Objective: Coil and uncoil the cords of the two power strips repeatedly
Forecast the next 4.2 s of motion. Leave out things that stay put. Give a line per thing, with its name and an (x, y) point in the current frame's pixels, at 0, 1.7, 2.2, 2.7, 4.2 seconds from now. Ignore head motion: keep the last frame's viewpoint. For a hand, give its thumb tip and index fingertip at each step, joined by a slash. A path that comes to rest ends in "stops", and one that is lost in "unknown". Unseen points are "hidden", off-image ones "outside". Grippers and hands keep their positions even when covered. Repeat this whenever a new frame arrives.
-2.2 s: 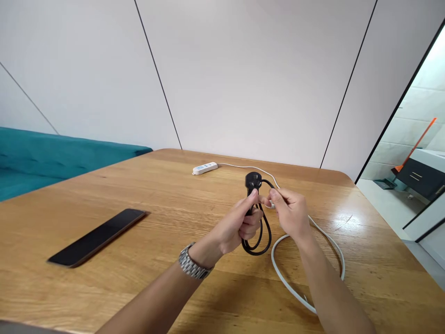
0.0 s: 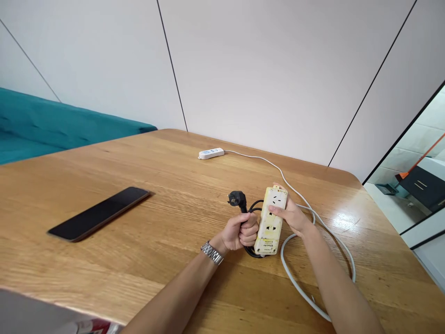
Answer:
cream power strip with black cord: (271, 221) (358, 197) (370, 222) (370, 220) (374, 221)
left hand: (250, 214)/(242, 228) (264, 205)/(270, 205) (268, 210)/(270, 206) (270, 212)/(270, 210) (145, 196)/(151, 205)
right hand: (269, 207)/(271, 190) (356, 192)/(356, 189) (369, 212)/(380, 218) (379, 208)/(376, 214) (311, 323)/(318, 311)

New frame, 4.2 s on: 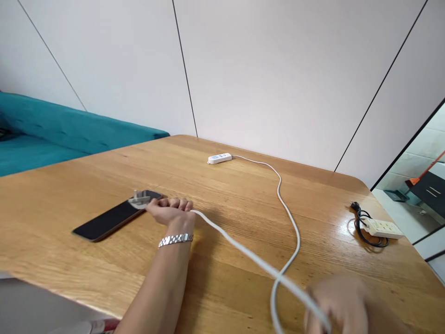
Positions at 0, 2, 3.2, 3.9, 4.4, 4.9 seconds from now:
white power strip with light grey cord: (220, 159) (221, 159) (257, 186) (274, 199) (326, 245) (320, 270)
left hand: (160, 199)/(164, 208) (264, 203)/(261, 223) (247, 205)/(237, 225) (182, 139)/(168, 171) (224, 206)/(207, 220) unknown
right hand: (322, 333)/(328, 322) (272, 221)/(271, 232) (279, 215)/(276, 227) (261, 250)/(274, 259) (283, 204)/(283, 219) (259, 238)/(259, 239)

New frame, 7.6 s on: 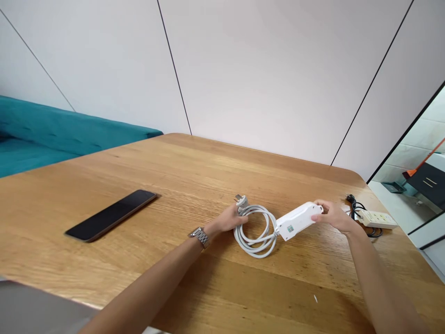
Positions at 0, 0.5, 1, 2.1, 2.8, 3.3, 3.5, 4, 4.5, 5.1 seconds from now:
white power strip with light grey cord: (299, 220) (272, 236) (263, 240) (271, 232) (259, 228) (223, 185) (167, 182) stops
left hand: (249, 220)/(249, 216) (265, 217)/(262, 220) (272, 212)/(272, 205) (266, 214)/(254, 218) (283, 274)/(292, 254) (240, 206)/(244, 199) (240, 202)/(241, 198) (282, 230)/(278, 235) stops
right hand: (308, 218)/(308, 211) (286, 213)/(287, 215) (274, 220)/(273, 229) (280, 232)/(273, 219) (301, 210)/(295, 213) (298, 209)/(292, 216) (296, 207)/(291, 216) (282, 218)/(288, 231) stops

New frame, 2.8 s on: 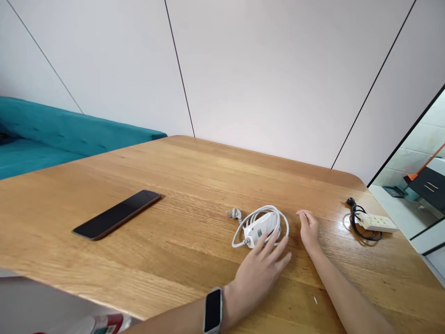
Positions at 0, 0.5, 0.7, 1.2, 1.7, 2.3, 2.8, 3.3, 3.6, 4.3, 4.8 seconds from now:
white power strip with light grey cord: (261, 228) (227, 185) (181, 184) stops
left hand: (283, 276)/(292, 256) (242, 207)/(245, 201) (241, 204)/(242, 200) (283, 232)/(278, 237) stops
right hand: (301, 212)/(296, 215) (298, 211)/(293, 218) (297, 210)/(291, 218) (282, 221)/(288, 233) (281, 222)/(285, 235) stops

